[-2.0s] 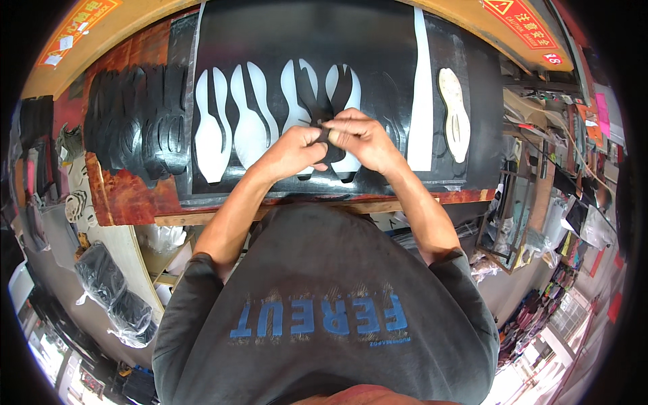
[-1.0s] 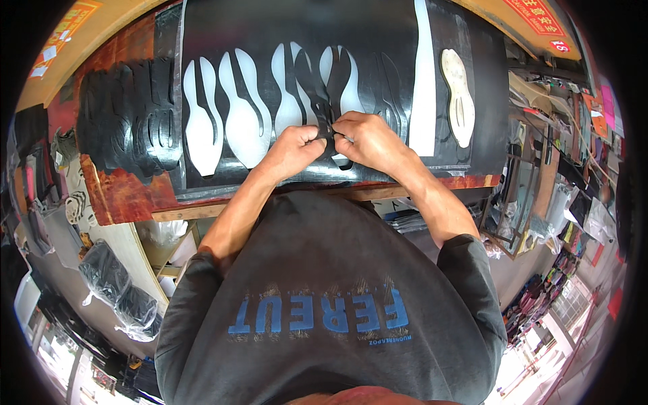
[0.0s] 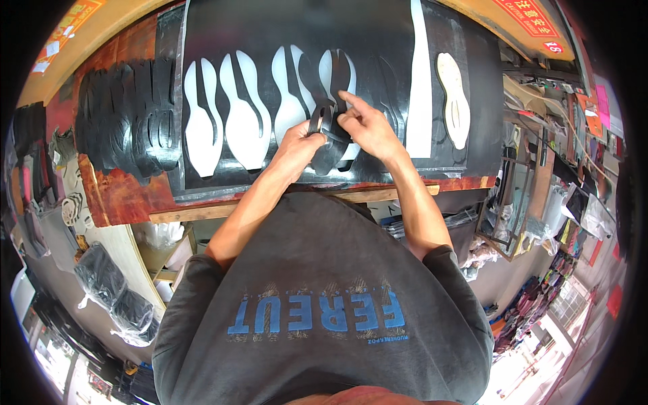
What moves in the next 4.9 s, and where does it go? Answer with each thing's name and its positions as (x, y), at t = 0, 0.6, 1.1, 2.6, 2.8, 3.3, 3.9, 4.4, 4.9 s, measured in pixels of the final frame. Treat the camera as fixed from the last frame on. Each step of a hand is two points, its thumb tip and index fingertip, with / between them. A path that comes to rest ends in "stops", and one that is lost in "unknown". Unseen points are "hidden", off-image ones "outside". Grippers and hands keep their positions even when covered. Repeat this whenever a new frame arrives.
black slotted leather cut-out: (328, 119) (334, 113) (333, 100) (318, 97) (333, 117) (306, 139) (351, 127) (348, 113) (350, 109)
left hand: (326, 136)/(331, 129) (328, 116)/(336, 116) (344, 100)/(340, 112) (337, 103)/(334, 98) (350, 124)/(349, 114) (322, 121)/(325, 121) (359, 138)/(361, 140) (357, 113)/(358, 106) (360, 119)/(345, 108)
right hand: (343, 121)/(341, 100) (342, 125)/(341, 111) (337, 145)/(344, 143) (338, 89)/(340, 94) (336, 90)/(340, 104) (397, 84)/(385, 93) (394, 156)/(402, 141) (381, 124)/(383, 118) (373, 125)/(376, 119)

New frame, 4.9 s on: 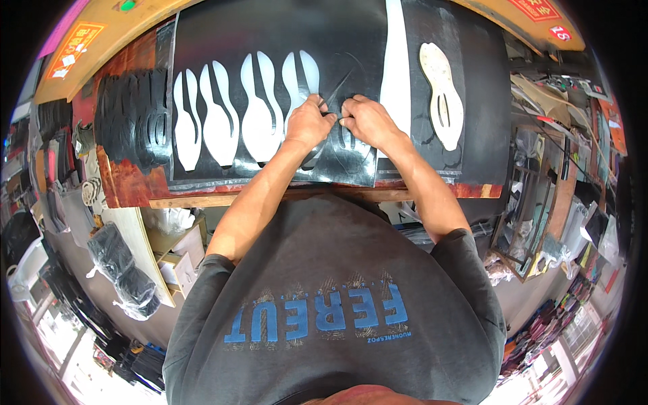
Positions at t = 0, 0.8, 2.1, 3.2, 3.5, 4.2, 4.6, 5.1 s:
black slotted leather cut-out: (326, 109) (305, 131) hidden (318, 173) (323, 181) (336, 176) (323, 150) (336, 180)
black slotted leather cut-out: (350, 116) (350, 116) (350, 116) (350, 116) (350, 116) (346, 108) (344, 103) (445, 47)
large black leather sheet: (280, 43) (280, 43) (279, 44) (280, 47) (279, 59) (263, 42) (272, 37) (296, 37)
left hand: (334, 118)/(322, 109) (329, 112)/(320, 113) (310, 80)/(312, 77) (327, 184)/(323, 199) (343, 172)/(342, 181) (351, 175)/(358, 178) (334, 152)/(357, 153) (352, 169)/(361, 185)
right hand: (346, 124)/(349, 118) (437, 208)/(436, 209) (364, 144)/(362, 144) (353, 167)/(347, 157) (357, 170)/(370, 179) (395, 109)/(392, 108) (367, 133)/(368, 127) (485, 25)/(489, 36)

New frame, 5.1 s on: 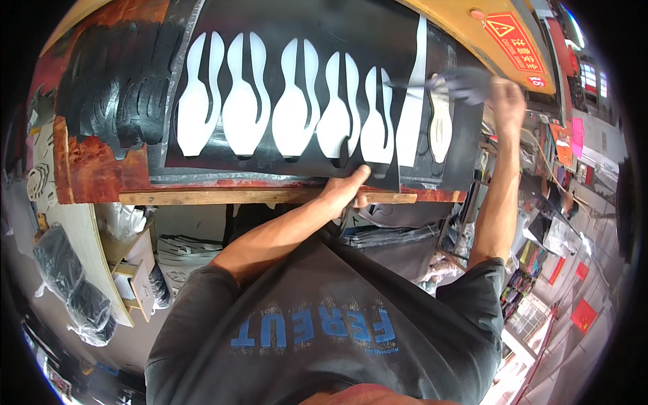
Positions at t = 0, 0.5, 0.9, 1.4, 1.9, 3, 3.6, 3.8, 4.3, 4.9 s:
black slotted leather cut-out: (344, 182) (331, 133) (261, 145) (267, 124) (127, 104) hidden hidden hidden hidden hidden
black slotted leather cut-out: (461, 85) (439, 107) (424, 87) (283, 170) outside hidden hidden hidden hidden hidden
large black leather sheet: (319, 35) (311, 21) (311, 21) (311, 21) (311, 21) (306, 26) (315, 21) (309, 21) (304, 23) (321, 30)
left hand: (365, 173)/(366, 188) (326, 111)/(349, 119) (267, 120)/(284, 109) (254, 100)/(275, 105) (141, 128)/(157, 130) (184, 150)/(181, 144) (156, 143)/(152, 135) (161, 140)/(157, 136) (181, 155)/(181, 156) (175, 146)/(174, 155)
right hand: (498, 79)/(496, 86) (458, 114)/(464, 101) (444, 104)/(447, 90) (303, 203)/(280, 181) outside (378, 149)/(390, 146) (342, 62)/(345, 63) (366, 112)/(366, 110) (326, 35)/(330, 39) (401, 215)/(395, 219)

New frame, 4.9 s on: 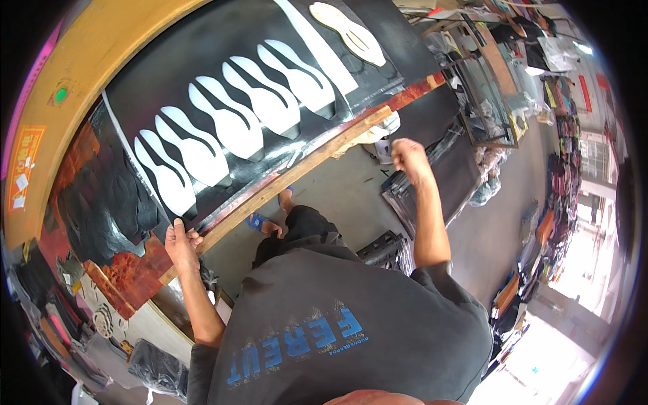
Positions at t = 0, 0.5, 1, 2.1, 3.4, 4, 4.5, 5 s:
large black leather sheet: (208, 61) (195, 70) (186, 81) (211, 76) stops
cream sole-shaped cutting die: (349, 33) (349, 33) (349, 33) (347, 33) (172, 129) (173, 132) (172, 129) (177, 127)
left hand: (176, 218)/(181, 225) (177, 215)/(183, 218) (189, 229)/(195, 237) (184, 194)/(164, 185) (192, 197)/(185, 185) (196, 201)/(190, 186) (189, 196)/(183, 183) (189, 194)/(185, 181)
right hand: (390, 137)/(388, 145) (333, 140)/(329, 156) (359, 112)/(359, 112) (353, 46)/(367, 28) (159, 144)/(157, 100) (165, 149)/(160, 104) (148, 133)/(144, 91) (149, 131)/(149, 90)

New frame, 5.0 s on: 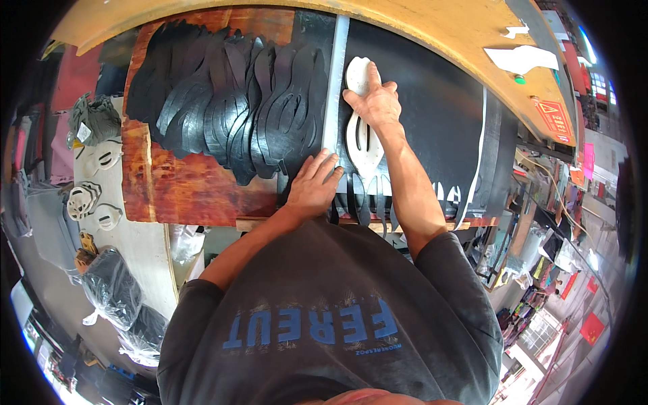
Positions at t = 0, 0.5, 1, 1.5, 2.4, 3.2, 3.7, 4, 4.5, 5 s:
large black leather sheet: (423, 111) (422, 78) (411, 55) (421, 62) (452, 164) (452, 164) (452, 164) (452, 164) (452, 164) (454, 100)
cream sole-shaped cutting die: (362, 118) (358, 50) hidden hidden (353, 51) (381, 129) (385, 128) (397, 130) (386, 129) (383, 82)
red-brown sliding press board with mat: (334, 202) (330, 132) (337, 78) (364, 69) (335, 228) (335, 228) (335, 228) (335, 228) (335, 228) (366, 164)
black slotted leather cut-out: hidden hidden hidden hidden hidden (374, 155) (267, 136) (266, 136) (269, 137) (282, 45)
left hand: (333, 183)/(338, 169) (319, 126)/(318, 107) (323, 72)/(321, 62) (324, 53)/(320, 50) (317, 66)/(326, 88) (380, 191)/(366, 163) (256, 183)/(262, 195) (253, 194)/(254, 209) (279, 188)/(280, 198) (351, 167)/(349, 165)
right hand: (345, 97)/(373, 65) (410, 96)/(419, 90) (482, 75)/(485, 73) (422, 83)/(425, 83) (335, 84)/(351, 55) (388, 152)/(388, 119) (402, 152)/(388, 118) (408, 154)/(401, 122) (368, 165)/(381, 141) (413, 127)/(416, 119)

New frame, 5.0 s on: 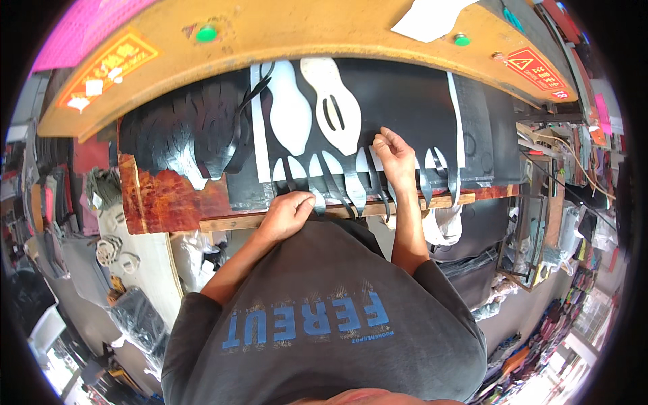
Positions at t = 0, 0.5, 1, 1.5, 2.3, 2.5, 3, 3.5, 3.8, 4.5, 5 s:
large black leather sheet: (380, 101) (388, 84) (385, 86) (375, 90) (359, 80) (373, 78) (382, 73) (394, 24) stops
cream sole-shaped cutting die: (332, 103) (334, 75) (337, 73) (337, 73) (337, 73) (337, 73) (337, 73) (332, 42) (355, 34) (364, 30) (361, 28)
red-brown sliding press board with mat: (324, 194) (322, 155) (319, 168) (322, 168) (338, 108) (337, 107) (340, 129) (339, 158) (325, 148) stops
black slotted leather cut-out: hidden hidden hidden hidden hidden hidden hidden hidden hidden (353, 59) (237, 61)
left hand: (311, 201)/(312, 197) (317, 161)/(312, 158) (332, 172)/(324, 171) (333, 172)/(326, 170) (310, 92)/(305, 92) (302, 89)/(294, 91) (308, 127)/(304, 128) (338, 111)/(338, 107) (337, 99)/(330, 100) (344, 74)/(343, 83) (245, 99)/(253, 115)
right hand: (376, 140)/(382, 129) (336, 102)/(361, 71) (329, 104)/(347, 76) (386, 98)/(397, 90) (377, 94)/(381, 88) (369, 91)/(374, 91) (375, 122)/(380, 121) (320, 87)/(327, 59) (341, 54)/(341, 31) (368, 40)/(360, 29) (374, 32)/(361, 26)

